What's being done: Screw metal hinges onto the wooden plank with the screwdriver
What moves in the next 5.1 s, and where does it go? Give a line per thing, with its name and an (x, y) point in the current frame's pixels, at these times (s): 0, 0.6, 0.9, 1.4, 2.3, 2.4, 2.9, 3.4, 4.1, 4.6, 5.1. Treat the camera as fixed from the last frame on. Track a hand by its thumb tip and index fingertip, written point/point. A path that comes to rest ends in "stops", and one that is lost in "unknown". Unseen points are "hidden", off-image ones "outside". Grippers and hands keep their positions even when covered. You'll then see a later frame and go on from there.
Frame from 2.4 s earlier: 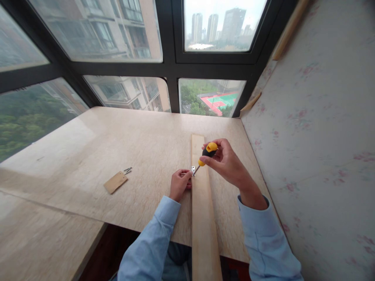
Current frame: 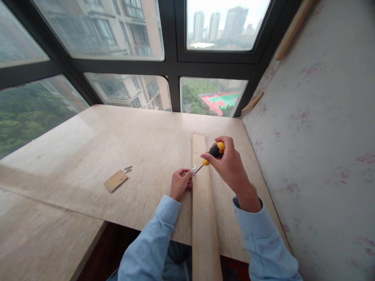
yellow and black screwdriver: (209, 158) (208, 161) (200, 168) (198, 170) (200, 170) (201, 169) (200, 170) (199, 172) (199, 171) (201, 171) (202, 167)
right hand: (201, 154)/(214, 140) (198, 163)/(202, 166) (192, 171)/(198, 174) (196, 174)/(195, 174) (196, 172)/(196, 174) (196, 172)/(196, 173) (195, 172)/(197, 175) (197, 174)/(195, 176) (196, 173)/(196, 176) (197, 173)/(196, 176) (197, 170)/(196, 172)

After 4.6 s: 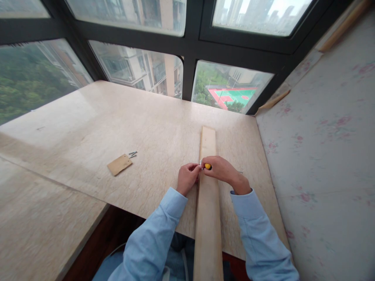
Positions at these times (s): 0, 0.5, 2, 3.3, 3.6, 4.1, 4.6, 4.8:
yellow and black screwdriver: (209, 166) (212, 163) (203, 168) (145, 185) (148, 184) (156, 168) (135, 150) (138, 151)
small silver hinge: (200, 165) (202, 165) (189, 175) (136, 197) (137, 196) (132, 188) (106, 173) (100, 172)
metal screw: hidden hidden (191, 172) (134, 192) (137, 189) (147, 172) (132, 155) (132, 153)
left hand: (202, 166)/(203, 167) (202, 169)/(202, 166) (189, 176)/(193, 172) (128, 200)/(139, 191) (130, 199)/(139, 193) (124, 188)/(131, 184) (105, 175)/(101, 173) (100, 173)/(98, 172)
right hand: (205, 168)/(204, 171) (206, 165)/(204, 167) (192, 170)/(192, 174) (125, 196)/(135, 197) (132, 192)/(138, 196) (142, 175)/(147, 178) (133, 156)/(132, 158) (132, 157)/(133, 158)

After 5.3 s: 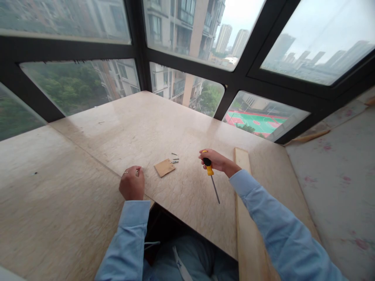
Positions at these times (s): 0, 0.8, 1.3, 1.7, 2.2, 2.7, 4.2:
yellow and black screwdriver: (210, 172) (265, 189) (271, 203) (246, 196) (205, 182) (177, 171) (170, 149)
long wooden plank: (244, 209) (248, 211) (242, 203) (224, 188) (189, 172) (165, 162) (145, 152)
left hand: (139, 170)/(141, 169) (249, 235)/(240, 207) (249, 245)/(254, 214) (208, 217)/(217, 193) (174, 203)/(182, 188) (153, 191)/(162, 178) (137, 169)/(141, 165)
right hand: (198, 159)/(200, 156) (250, 172)/(254, 170) (258, 181)/(260, 183) (234, 175)/(236, 177) (196, 164)/(199, 165) (172, 154)/(176, 155) (182, 166)/(179, 161)

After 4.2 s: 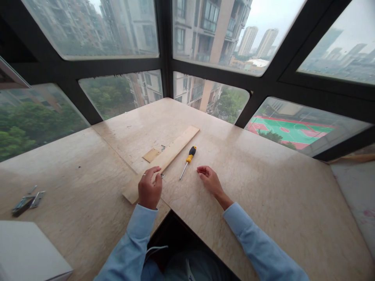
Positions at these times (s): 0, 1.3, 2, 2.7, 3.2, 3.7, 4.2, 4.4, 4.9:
left hand: (158, 174)/(162, 169) (224, 200)/(227, 200) (225, 198)/(225, 194) (228, 199)/(227, 198) (225, 199)/(225, 196) (228, 200)/(226, 199) (217, 185)/(215, 186) (195, 162)/(196, 160) (173, 158)/(165, 147)
right hand: (200, 174)/(197, 168) (293, 218)/(286, 214) (289, 219)/(281, 215) (287, 219)/(279, 216) (286, 219)/(277, 216) (283, 220)/(275, 215) stops

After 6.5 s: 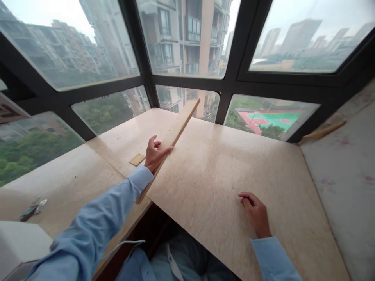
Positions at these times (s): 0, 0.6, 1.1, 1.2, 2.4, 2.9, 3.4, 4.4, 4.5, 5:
long wooden plank: (170, 142) (251, 178) (271, 204) (270, 207) (269, 209) (271, 210) (271, 214) (257, 211) (257, 211) (246, 202)
left hand: (172, 148)/(157, 136) (246, 189)/(226, 165) (263, 205)/(250, 185) (260, 205)/(248, 188) unknown
right hand: (244, 198)/(240, 196) (262, 189)/(254, 184) (267, 192)/(263, 192) (268, 193)/(263, 192) (266, 194)/(262, 190) (265, 196)/(262, 190) (251, 196)/(255, 185) (253, 198)/(254, 189) (254, 197)/(255, 190) (253, 191)/(257, 196)

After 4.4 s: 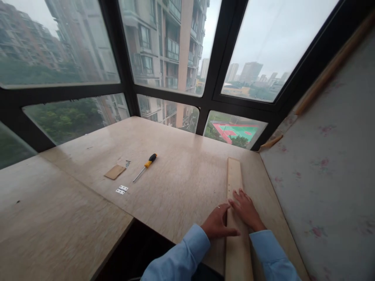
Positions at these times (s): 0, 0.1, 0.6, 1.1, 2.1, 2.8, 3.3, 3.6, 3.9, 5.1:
long wooden plank: (237, 209) (236, 210) (229, 203) (224, 197) stops
small silver hinge: (122, 190) (122, 190) (122, 190) (123, 192) (131, 190) (132, 192) (130, 193) (131, 193) (131, 196) (155, 191)
left hand: (240, 238)/(232, 206) (228, 229)/(224, 209) (138, 193)/(137, 186) (124, 193)/(122, 189) (134, 192)/(129, 187) (133, 193)/(130, 188) (134, 191)/(126, 188) (134, 194)/(126, 186) (134, 197)/(129, 186) (156, 190)/(153, 189)
right hand: (232, 200)/(231, 192) (232, 200)/(232, 193) (231, 195)/(234, 198) (169, 176)/(167, 168) (162, 180)/(154, 174) (186, 187)/(178, 181) stops

